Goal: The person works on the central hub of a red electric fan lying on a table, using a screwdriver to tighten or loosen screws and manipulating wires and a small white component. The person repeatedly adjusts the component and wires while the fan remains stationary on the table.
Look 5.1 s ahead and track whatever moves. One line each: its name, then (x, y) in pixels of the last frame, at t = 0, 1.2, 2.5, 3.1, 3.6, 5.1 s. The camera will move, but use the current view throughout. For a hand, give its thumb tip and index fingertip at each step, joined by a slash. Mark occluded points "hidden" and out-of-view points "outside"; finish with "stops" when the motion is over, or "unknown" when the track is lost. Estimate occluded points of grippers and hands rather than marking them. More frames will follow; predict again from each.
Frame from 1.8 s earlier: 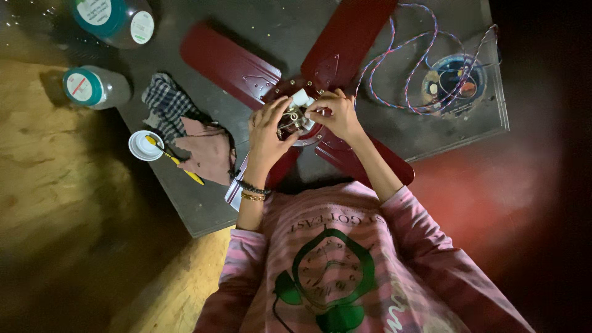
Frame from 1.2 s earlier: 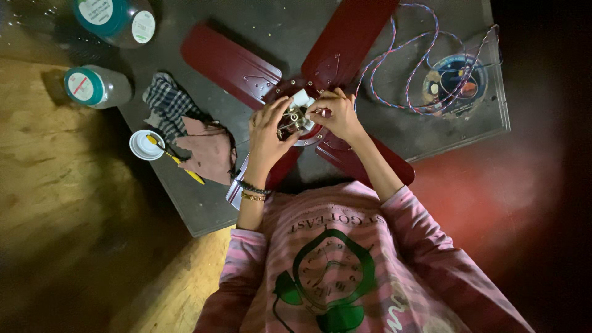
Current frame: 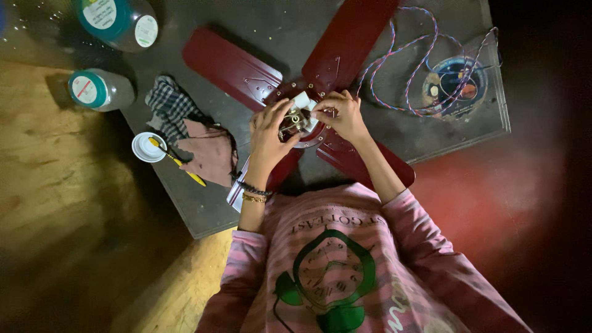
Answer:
left hand: (304, 138)/(292, 100) (308, 113)/(305, 113) (301, 113)/(300, 104) (295, 108)/(293, 106) (304, 137)/(284, 99) (300, 139)/(289, 102)

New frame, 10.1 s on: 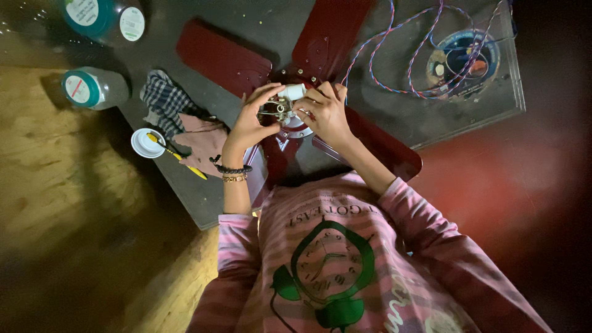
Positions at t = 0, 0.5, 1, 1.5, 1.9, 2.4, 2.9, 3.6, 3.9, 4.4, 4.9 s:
red four-blade ceiling fan: (290, 105) (291, 106) (289, 105) (290, 105) (290, 106) (292, 105) (292, 99) (277, 97) (273, 96) (265, 91) (265, 91)
twisted red and blue wire: (411, 67) (411, 67) (411, 66) (411, 65) (409, 65) (410, 65) (406, 62) (393, 58) (391, 51) (383, 43) (383, 41)
left hand: (279, 126)/(285, 88) (281, 126)/(285, 88) (281, 126)/(286, 88) (279, 127)/(285, 89) (283, 125)/(285, 87) (290, 127)/(286, 89) (306, 112)/(306, 110) (310, 112)/(306, 109) (305, 115)/(302, 113) (290, 112)/(289, 109) (304, 113)/(303, 109)
right hand: (296, 114)/(297, 111) (298, 114)/(300, 109) (297, 115)/(299, 111) (296, 115)/(298, 111) (300, 114)/(302, 108) (305, 112)/(306, 106) (315, 112)/(317, 107) stops

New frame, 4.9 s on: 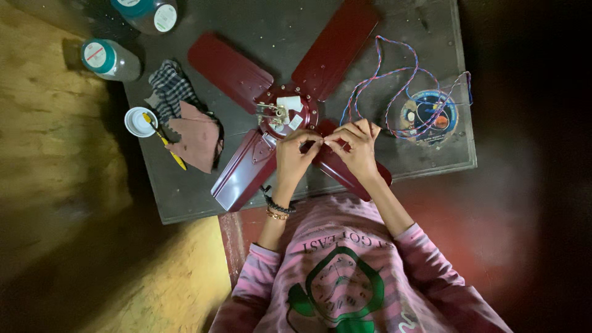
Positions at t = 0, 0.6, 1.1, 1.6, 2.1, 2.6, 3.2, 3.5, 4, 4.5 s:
red four-blade ceiling fan: (287, 112) (287, 112) (291, 122) (294, 126) (297, 123) (296, 126) (286, 142) (284, 144) (285, 146) (291, 142)
twisted red and blue wire: (394, 98) (399, 103) (399, 120) stops
left hand: (318, 142)/(318, 138) (315, 142)/(313, 139) (290, 144)/(250, 123) (293, 128)/(271, 109) (292, 127)/(288, 120) (272, 131)/(273, 119) (243, 152)/(248, 136) (236, 155)/(245, 140) (236, 154)/(247, 139) (243, 149)/(250, 144)
right hand: (325, 144)/(329, 139) (326, 142)/(330, 139) (358, 138)/(366, 105) (335, 136)/(342, 121) (334, 137)/(337, 140) (334, 137)/(350, 145) (318, 156)/(320, 160) (312, 164)/(314, 161) (315, 165)/(317, 156) (325, 158)/(330, 156)

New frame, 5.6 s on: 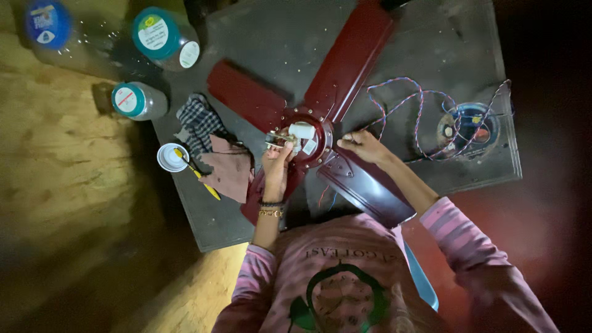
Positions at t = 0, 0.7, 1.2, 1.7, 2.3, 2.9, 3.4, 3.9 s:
small dark-handled screwdriver: hidden (338, 122) (325, 163) stops
left hand: (288, 144)/(286, 138) (301, 133)/(294, 133) (303, 138)/(298, 137) (305, 137)/(302, 137) (306, 136)/(303, 138) (309, 136)/(304, 135) (308, 135)/(305, 138) (310, 138)/(306, 140)
right hand: (339, 144)/(346, 149) (353, 145)/(347, 128) (325, 165)/(323, 164) (323, 163)/(319, 165) (320, 164)/(322, 166) (324, 163)/(331, 157) (322, 163)/(320, 162) (324, 163)/(318, 162)

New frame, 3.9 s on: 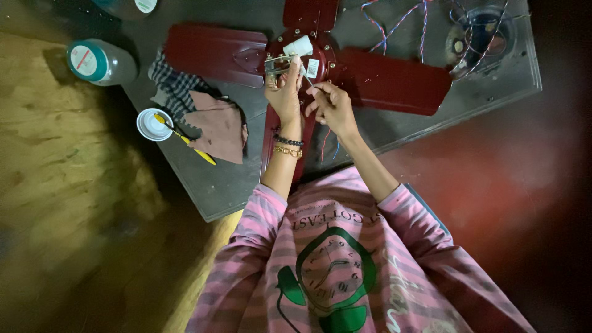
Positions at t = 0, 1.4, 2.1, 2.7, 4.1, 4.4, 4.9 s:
right hand: (315, 92)/(309, 92) (316, 91)/(320, 86) (320, 90)/(315, 88) (316, 95)/(319, 88) (327, 93)/(322, 79) (324, 88)/(322, 79) (326, 101)/(319, 90)

